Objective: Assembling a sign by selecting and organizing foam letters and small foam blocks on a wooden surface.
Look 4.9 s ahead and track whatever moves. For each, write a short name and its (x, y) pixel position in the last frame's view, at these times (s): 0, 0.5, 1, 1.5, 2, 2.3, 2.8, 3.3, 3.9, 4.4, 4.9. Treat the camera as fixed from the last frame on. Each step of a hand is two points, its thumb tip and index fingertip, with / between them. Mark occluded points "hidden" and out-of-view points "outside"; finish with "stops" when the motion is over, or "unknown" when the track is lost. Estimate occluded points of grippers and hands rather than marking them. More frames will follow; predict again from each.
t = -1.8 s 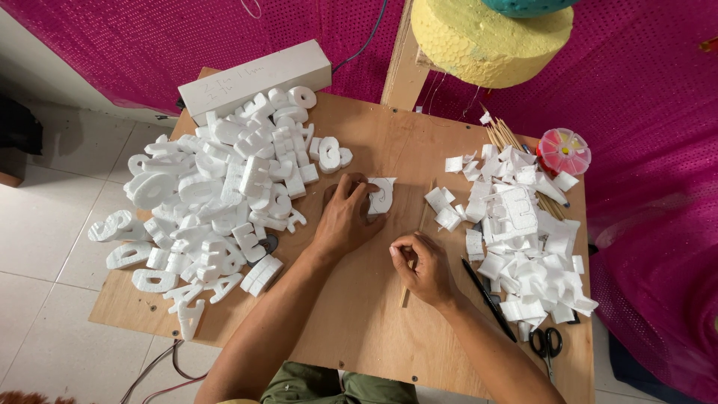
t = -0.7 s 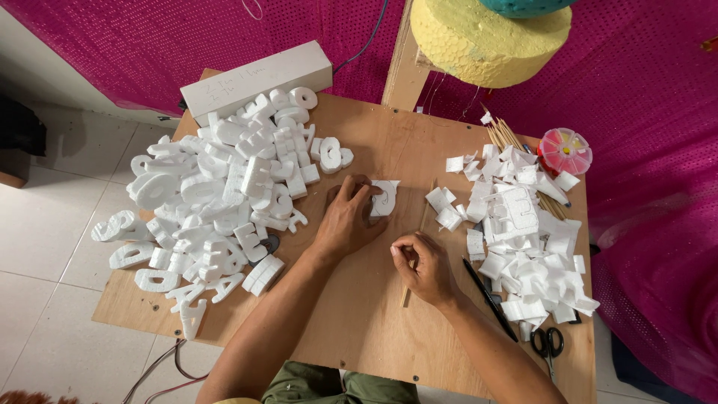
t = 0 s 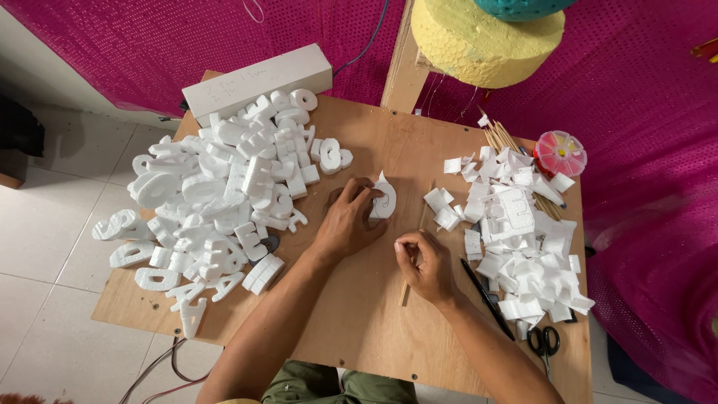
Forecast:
white foam letter piece with drawn outline: (384, 200) (399, 234) (400, 245) (398, 243) (396, 248) (396, 244) (397, 239) (368, 223) (370, 175) stops
small triangular white foam offcut: (381, 177) (381, 182) (382, 181) (384, 211) hidden hidden hidden hidden hidden hidden hidden
left hand: (384, 226)/(379, 198) (389, 255)/(398, 227) (377, 189)/(372, 178) (376, 225)/(373, 217) (490, 327)/(504, 317) (386, 288)/(386, 263) (374, 263)/(371, 247) (368, 243)/(356, 209) (370, 189)/(362, 163) (377, 188)/(362, 166) (377, 191)/(356, 161)
right hand: (398, 243)/(396, 244) (421, 228)/(421, 228) (427, 223)/(429, 219) (415, 229)/(417, 222) (385, 255)/(398, 236) (382, 273)/(403, 217) (381, 260)/(407, 218) (392, 263)/(387, 226) (391, 255)/(386, 232) (400, 255)/(382, 238) (405, 257)/(382, 239)

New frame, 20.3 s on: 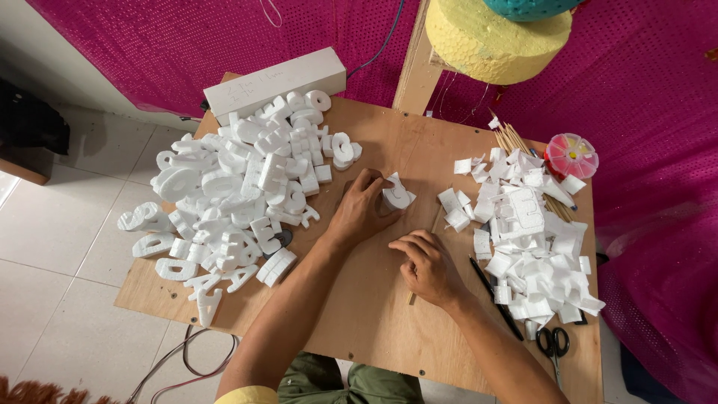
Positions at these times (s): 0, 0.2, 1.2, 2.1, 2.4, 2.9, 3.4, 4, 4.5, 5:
white foam letter piece with drawn outline: (397, 195) (397, 195) (398, 198) (397, 199) (397, 200) (397, 201) (396, 200) (406, 213) (417, 217) (420, 218)
thin angular white foam offcut: hidden hidden hidden hidden hidden hidden hidden (416, 203) (469, 213) hidden
left hand: (398, 213)/(390, 188) (398, 213)/(390, 187) (397, 216)/(391, 188) (395, 218)/(394, 190) (395, 217)/(394, 190) (395, 219)/(396, 191) (396, 220)/(396, 191) (401, 236)/(403, 208) (409, 239)/(415, 206) (412, 236)/(418, 207)
right hand: (414, 258)/(392, 247) (414, 258)/(391, 247) (414, 258)/(392, 246) (415, 258)/(392, 246) (414, 258)/(391, 247) (415, 257)/(391, 246) (409, 234)/(409, 207) (415, 232)/(423, 204) (470, 222)/(484, 207) (452, 239)/(454, 220)

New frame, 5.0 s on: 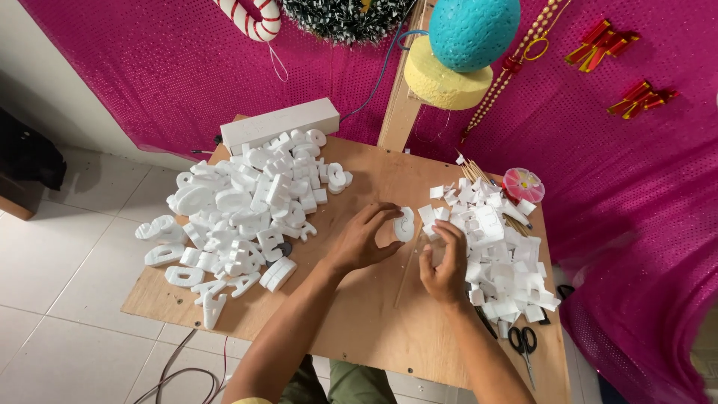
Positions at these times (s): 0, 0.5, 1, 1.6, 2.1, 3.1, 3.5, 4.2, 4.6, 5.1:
white foam letter piece with drawn outline: (404, 224) (401, 234) (393, 225) (387, 213) (388, 209) stops
left hand: (398, 242)/(403, 214) (398, 250)/(400, 221) (387, 247)/(389, 204) (376, 220)/(370, 209) (376, 214)/(372, 205) (364, 213)/(368, 205) stops
right hand: (431, 244)/(432, 227) (403, 248)/(417, 229) (396, 233)/(407, 216) (398, 225)/(393, 207) (399, 224)/(395, 206) (397, 222)/(395, 206) (397, 221)/(394, 205) stops

